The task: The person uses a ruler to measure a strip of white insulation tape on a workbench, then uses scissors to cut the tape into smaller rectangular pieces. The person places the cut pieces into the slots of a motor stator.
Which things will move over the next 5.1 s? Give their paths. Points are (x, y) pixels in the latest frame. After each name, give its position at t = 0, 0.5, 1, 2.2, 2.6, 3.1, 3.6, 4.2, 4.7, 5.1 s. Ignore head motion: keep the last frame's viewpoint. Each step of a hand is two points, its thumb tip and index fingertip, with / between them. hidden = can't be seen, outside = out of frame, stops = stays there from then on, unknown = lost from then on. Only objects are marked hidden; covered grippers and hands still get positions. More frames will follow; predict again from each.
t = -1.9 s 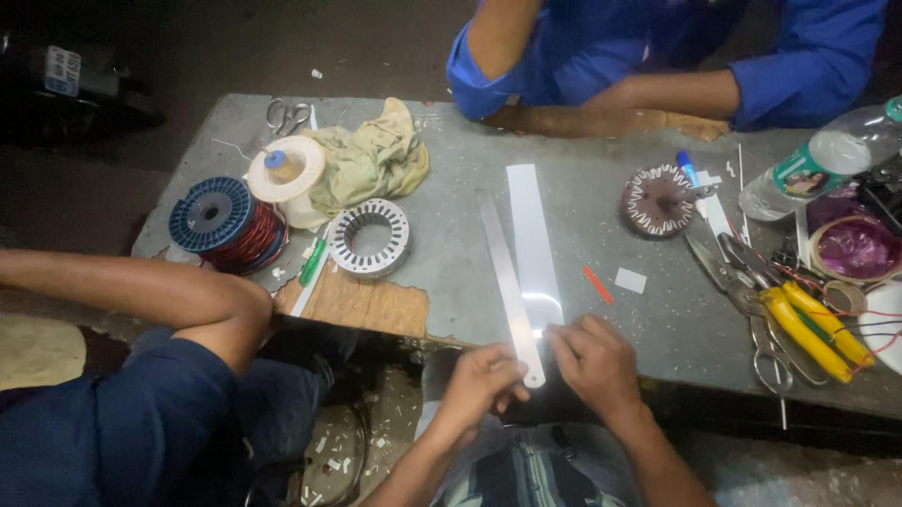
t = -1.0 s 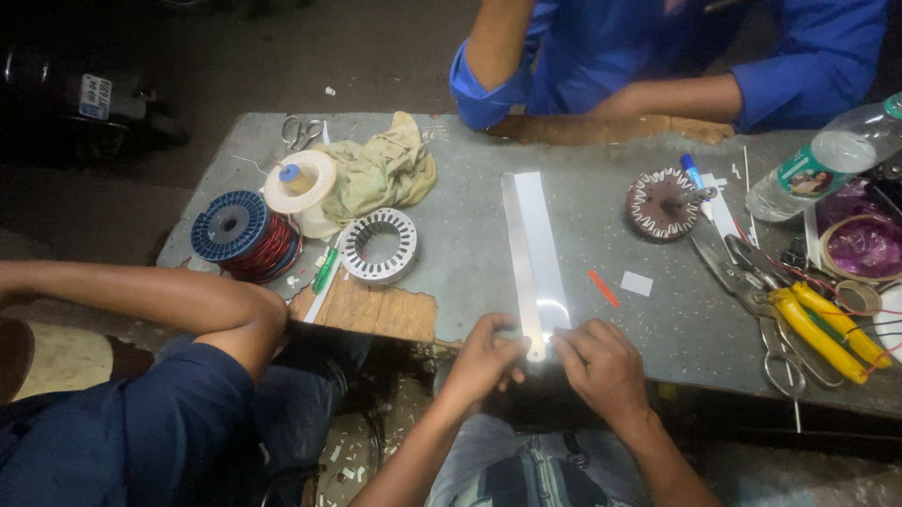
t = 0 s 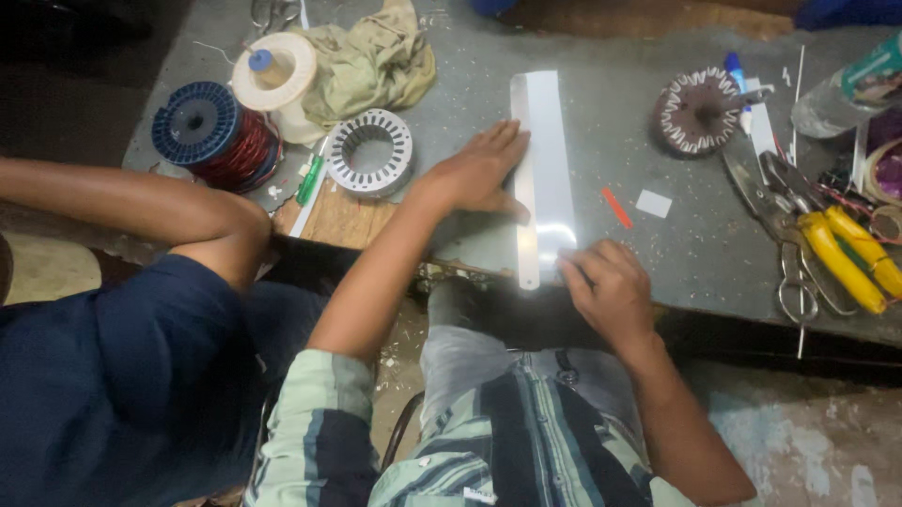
small white rectangular insulation piece: (653, 203) (653, 203) (653, 203) (561, 216) hidden hidden hidden hidden hidden hidden
right hand: (565, 263)/(567, 256) (566, 259)/(569, 252) (558, 272)/(569, 249) (578, 214)/(581, 203) (543, 251)/(541, 217) (538, 131)/(537, 104) (538, 114)/(534, 88) (534, 114)/(529, 88) (537, 113)/(533, 95) (537, 115)/(537, 111)

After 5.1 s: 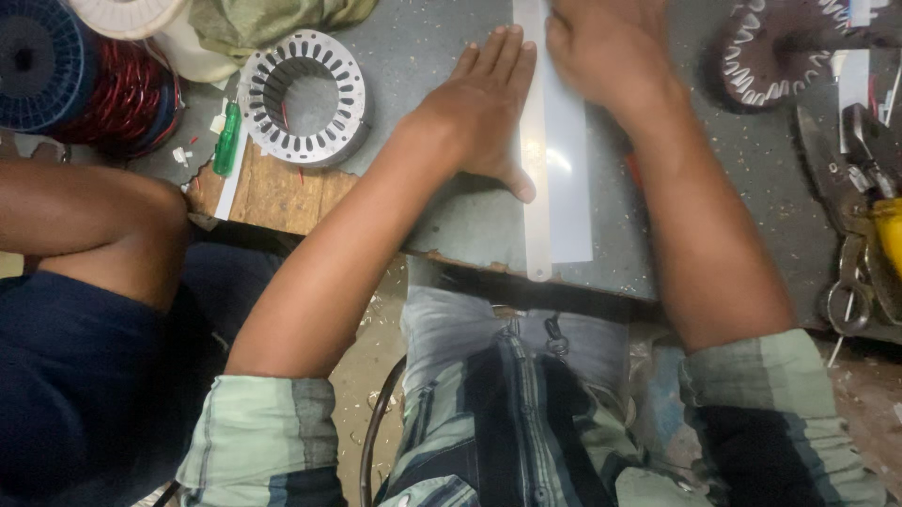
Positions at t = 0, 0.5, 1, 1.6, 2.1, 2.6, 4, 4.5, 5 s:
steel ruler: (534, 124) (533, 132) (535, 123) (524, 138) (523, 144) (524, 145) (530, 137) (531, 140) (529, 130)
long white insulation strip: (567, 124) (565, 132) (564, 136) (554, 138) (552, 144) (553, 145) hidden hidden hidden
left hand: (522, 203)/(523, 41) (519, 207)/(527, 46) (520, 200)/(526, 44) (513, 206)/(518, 72) (514, 204)/(512, 91) (513, 200)/(505, 109) (519, 205)/(523, 48) (518, 205)/(523, 51) (520, 195)/(517, 69)
right hand: (560, 24)/(560, 14) (562, 34)/(563, 28) (566, 120)/(557, 79) (533, 273)/(554, 237) stops

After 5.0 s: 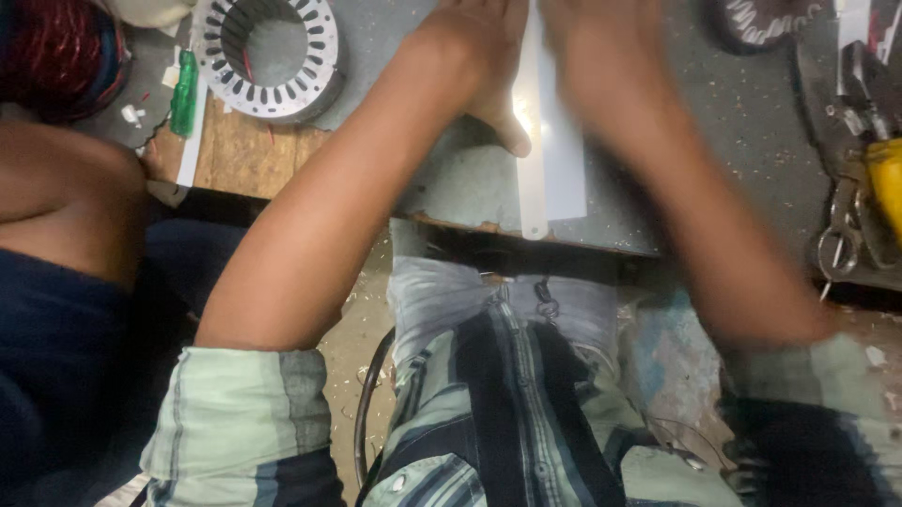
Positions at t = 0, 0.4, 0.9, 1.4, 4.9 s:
steel ruler: (527, 77) (531, 83) (526, 89) (526, 98) (529, 83)
long white insulation strip: hidden (556, 87) (543, 86) (545, 96) (525, 70)
left hand: (516, 152)/(513, 4) (514, 151)/(506, 33) (511, 152)/(503, 54) (516, 158)/(501, 55) (515, 160)/outside

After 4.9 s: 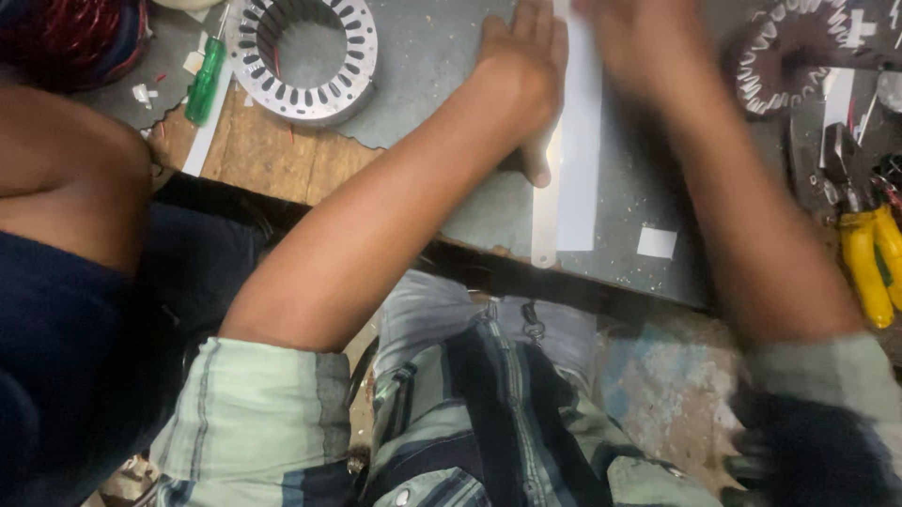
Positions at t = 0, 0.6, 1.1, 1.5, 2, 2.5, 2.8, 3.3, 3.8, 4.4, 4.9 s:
steel ruler: (555, 120) (550, 72) (528, 28) stops
long white insulation strip: (581, 120) (581, 120) (689, 165) (646, 345) (622, 391) (549, 376) (567, 351) (745, 361) (507, 278) (622, 170) (640, 163)
small orange blade: hidden (655, 106) (671, 128) stops
left hand: (534, 188)/(549, 23) (524, 145)/(544, 8) (644, 232)/(694, 176) (778, 365)/(803, 308) (723, 373)/(730, 353) (684, 343)/(675, 326) (702, 341)/(678, 321) (508, 275)/(473, 270) (615, 294)/(599, 257) (593, 302)/(583, 270) (588, 305)/(586, 273)
right hand: (600, 63)/(593, 52) (644, 186)/(650, 141) (684, 273)/(693, 261) (770, 305)/(773, 291) (734, 342)/(756, 319) (775, 305)/(790, 297) (719, 295)/(718, 292) outside/(885, 318) (683, 302)/(682, 301) (827, 331)/(845, 307) (858, 333)/(878, 335)

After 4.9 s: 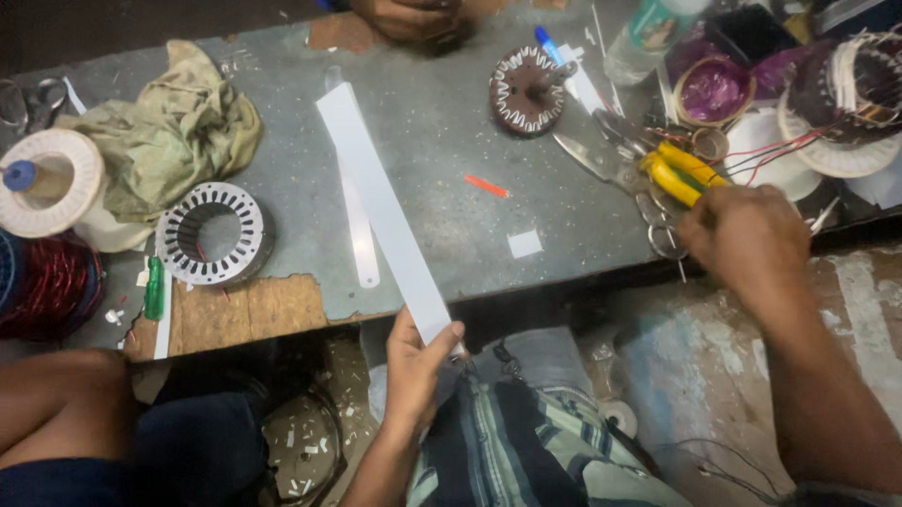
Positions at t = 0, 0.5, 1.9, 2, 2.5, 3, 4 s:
long white insulation strip: (388, 217) (383, 221) (324, 239) (325, 242) (306, 255) (327, 255) (356, 301)
large steel scissors: (630, 180) (635, 186) (488, 356) (489, 357) (489, 363) (490, 353) (494, 365)
left hand: (457, 326)/(445, 304) (452, 324)/(441, 305) (406, 312)/(410, 292) (405, 315)/(410, 296) (368, 303)/(374, 289) (391, 309)/(398, 299) (359, 302)/(367, 289)
right hand: (681, 227)/(698, 220) (673, 241)/(692, 218) (513, 416)/(514, 392) (515, 414)/(517, 394) (517, 417)/(518, 400) (513, 409)/(518, 393) (514, 417)/(516, 397)

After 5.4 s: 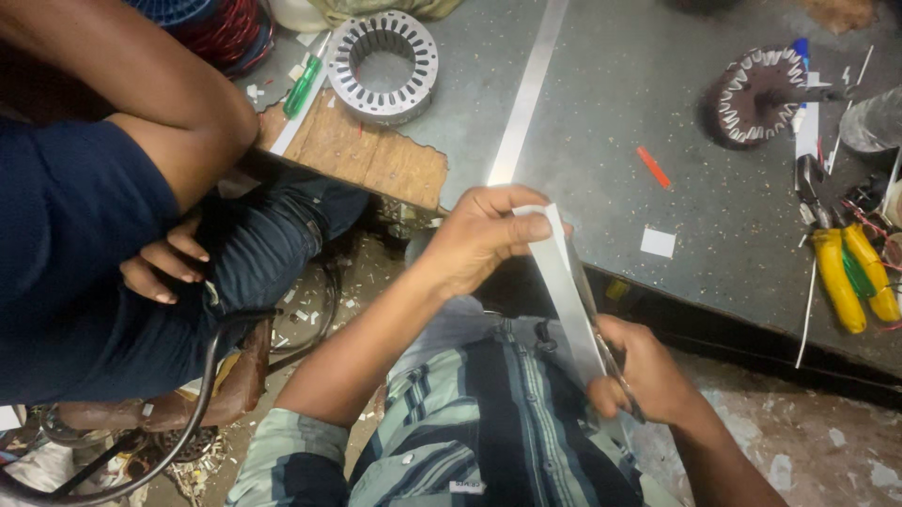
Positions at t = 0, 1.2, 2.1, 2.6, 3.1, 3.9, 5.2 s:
long white insulation strip: (571, 310) (581, 319) (627, 315) (624, 344) (603, 336) (566, 298) (599, 128)
large steel scissors: (596, 327) (609, 326) (648, 328) (767, 228) (767, 228) (767, 228) (747, 279)
left hand: (541, 220)/(555, 210) (531, 209)/(542, 184) (572, 260)/(579, 222) (570, 282)/(586, 259) (584, 282)/(589, 265) (516, 266)/(524, 263) (589, 266)/(593, 249)
right hand: (580, 392)/(576, 353) (585, 375)/(594, 356) (627, 368)/(651, 356) (676, 290)/(680, 275) (601, 288)/(599, 279) (572, 304)/(582, 293) (720, 334)/(753, 316)

